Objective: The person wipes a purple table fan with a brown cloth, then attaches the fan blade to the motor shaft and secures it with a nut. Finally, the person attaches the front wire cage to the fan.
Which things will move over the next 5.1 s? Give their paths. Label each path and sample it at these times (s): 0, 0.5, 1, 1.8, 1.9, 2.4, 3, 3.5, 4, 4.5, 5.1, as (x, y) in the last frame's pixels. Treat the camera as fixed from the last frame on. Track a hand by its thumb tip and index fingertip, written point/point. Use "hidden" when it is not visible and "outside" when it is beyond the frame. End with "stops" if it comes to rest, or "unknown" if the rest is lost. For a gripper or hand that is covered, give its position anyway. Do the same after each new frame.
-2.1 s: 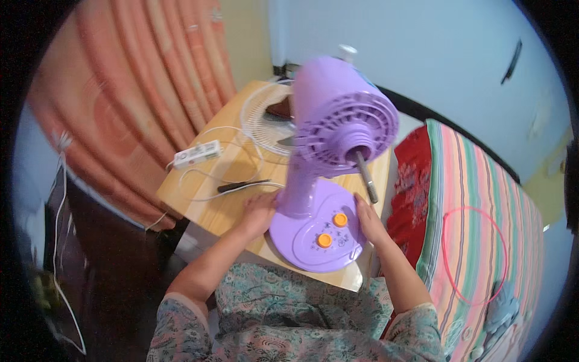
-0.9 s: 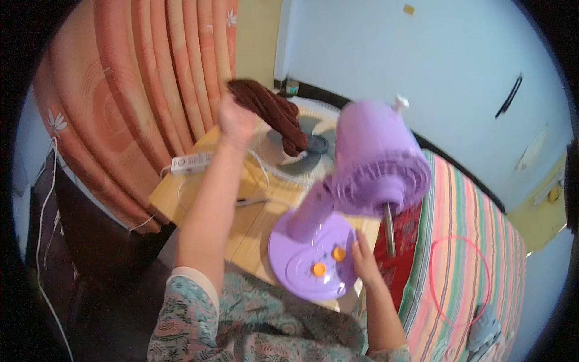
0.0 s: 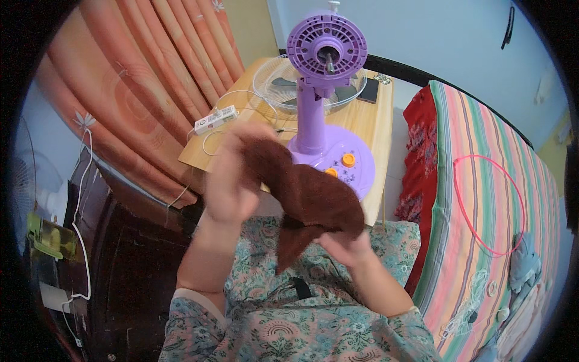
purple table fan body: (311, 113) (311, 113) (316, 117) (314, 116) (313, 115) (321, 119) (323, 116) (348, 98) (339, 107) (329, 110) (339, 108)
brown cloth: (308, 197) (364, 142) (332, 148) (338, 133) (344, 111) (332, 145) (309, 166) (280, 134) (275, 156) (266, 165) (294, 153)
left hand: (243, 160)/(266, 145) (288, 151)/(286, 138) (298, 153)/(296, 135) (298, 153)/(295, 134) (297, 153)/(295, 134) (301, 153)/(299, 135) (300, 151)/(300, 135) (313, 155)/(306, 145) (292, 156)/(289, 144) (281, 154)/(276, 141) (325, 160)/(305, 135)
right hand: (345, 200)/(318, 186) (376, 155)/(377, 130) (315, 164)/(338, 135) (336, 131)/(344, 116) (347, 118)/(356, 100) (341, 163)/(338, 149) (320, 186)/(312, 177) (294, 148)/(286, 132) (293, 144)/(295, 136) (327, 119)/(348, 102) (338, 109)/(337, 99)

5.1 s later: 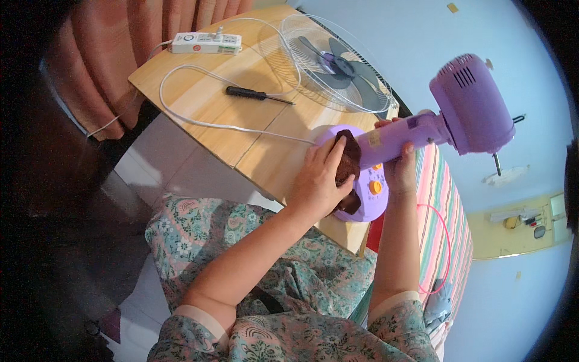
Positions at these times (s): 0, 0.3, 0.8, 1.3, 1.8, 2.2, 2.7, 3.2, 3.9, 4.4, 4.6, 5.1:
purple table fan body: (400, 137) (403, 137) (399, 136) (397, 134) (397, 138) (393, 136) (392, 134) (396, 134) (391, 137) (384, 139) (388, 138) (381, 130)
brown cloth: (347, 167) (363, 160) (372, 158) (366, 171) (381, 159) (381, 166) (390, 151) (393, 162) (353, 175) (332, 169) (368, 162) (368, 152)
left hand: (350, 176)/(343, 137) (360, 176)/(377, 151) (362, 182)/(383, 162) (366, 167)/(381, 142) (372, 173)/(394, 149) (372, 171)/(395, 151) (376, 167)/(401, 148) (384, 171)/(407, 145) (343, 187)/(367, 168) (335, 192)/(354, 178) (358, 178)/(381, 165) (358, 175)/(381, 164)
right hand: (411, 145)/(393, 120) (410, 147)/(389, 120) (416, 147)/(389, 117) (421, 154)/(385, 115) (412, 143)/(386, 125) (414, 139)/(384, 121) (412, 133)/(380, 118) (424, 143)/(385, 117) (406, 124)/(378, 122) (407, 123)/(383, 119) (409, 125)/(387, 118) (405, 121)/(384, 113)

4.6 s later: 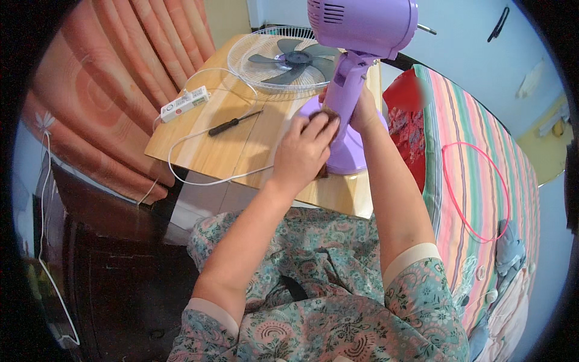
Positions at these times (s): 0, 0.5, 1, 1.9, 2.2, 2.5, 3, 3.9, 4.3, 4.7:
purple table fan body: (344, 95) (337, 92) (328, 89) (326, 95) (323, 90) (324, 89) (328, 83) (321, 85) (305, 88) (307, 89)
brown cloth: (324, 127) (321, 119) (321, 127) (307, 153) (331, 140) (322, 143) (323, 135) (313, 159) (305, 143) (316, 162)
left hand: (325, 145)/(337, 123) (326, 142)/(341, 122) (317, 148)/(337, 127) (297, 161)/(314, 144) (322, 136)/(338, 115) (318, 133)/(329, 116) (321, 120)/(331, 102) (317, 148)/(326, 134) (347, 132)/(355, 121) (337, 145)/(344, 140)
right hand: (352, 72)/(332, 78) (348, 71)/(329, 76) (348, 66)/(323, 73) (362, 124)/(386, 109) (343, 159)/(377, 135) (344, 156)/(375, 133) (343, 154)/(375, 133) (380, 136)/(386, 130) (365, 150)/(377, 139) (367, 149)/(378, 141)

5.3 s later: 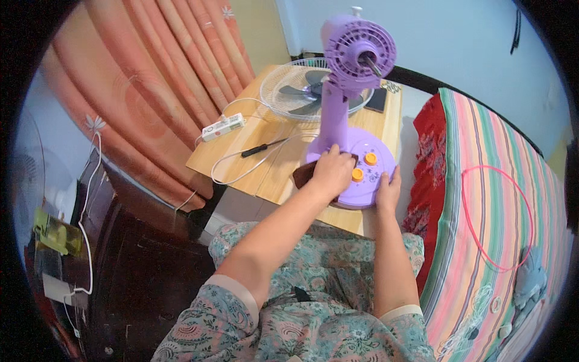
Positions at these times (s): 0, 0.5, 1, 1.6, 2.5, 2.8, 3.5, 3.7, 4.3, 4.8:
brown cloth: (309, 172) (304, 165) (315, 173) (314, 168) (319, 161) (349, 156) (347, 167) (333, 157) (302, 175) (331, 200)
left hand: (346, 169)/(349, 165) (322, 171)/(331, 163) (352, 179)/(352, 176) (353, 178)/(358, 174) (362, 154)/(363, 149) (380, 177)/(386, 175) (361, 145)/(364, 143) (372, 168)/(376, 166) (302, 206)/(320, 192) (339, 216)/(347, 205)
right hand: (385, 173)/(398, 165) (364, 197)/(390, 191) (349, 209)/(381, 191) (344, 211)/(378, 194) (339, 212)/(372, 194) (341, 212)/(373, 195) (334, 216)/(369, 196) (333, 216)/(369, 195) (337, 217)/(372, 186) (343, 218)/(371, 190)

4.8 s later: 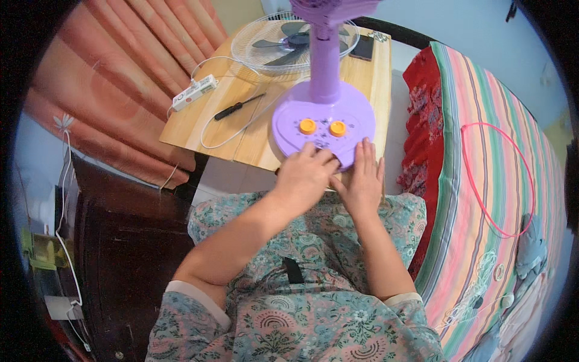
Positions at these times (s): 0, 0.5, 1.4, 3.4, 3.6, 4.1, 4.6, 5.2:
brown cloth: (317, 158) (285, 174) (407, 104) (394, 145) (371, 170) (391, 187) (369, 96) (371, 109)
left hand: (327, 176)/(336, 163) (331, 169)/(340, 154) (325, 131)/(318, 106) (298, 142)/(291, 113) (349, 180)/(342, 133) (372, 186)/(369, 156) (298, 110)/(286, 97) (298, 112)/(291, 101)
right hand: (332, 178)/(362, 144) (332, 178)/(354, 146) (419, 95)/(425, 89) (434, 155)/(407, 123) (412, 164)/(384, 137) (411, 164)/(394, 155) (373, 109)/(374, 86) (371, 120)/(366, 105)

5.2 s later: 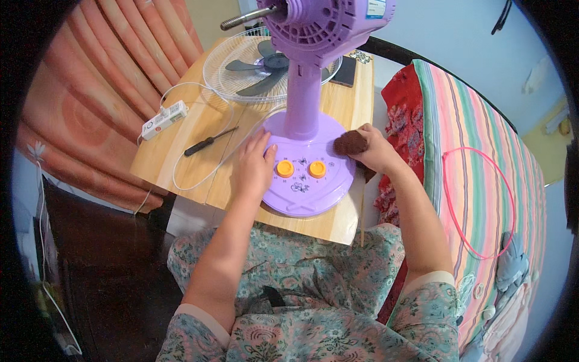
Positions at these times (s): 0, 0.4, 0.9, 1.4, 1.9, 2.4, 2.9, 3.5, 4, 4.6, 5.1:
brown cloth: (351, 144) (367, 168) (341, 133) (355, 138) (336, 142) (327, 149) (309, 135) (345, 146) (333, 196) (320, 201) (352, 154)
right hand: (351, 155)/(346, 139) (373, 173)/(361, 155) (338, 147)/(336, 125) (348, 152)/(348, 128) (346, 154)/(347, 131) (334, 162)/(318, 142) (322, 149)/(313, 124) (360, 149)/(340, 134) (342, 216)/(331, 187) (323, 219)/(319, 192) (351, 164)/(356, 142)

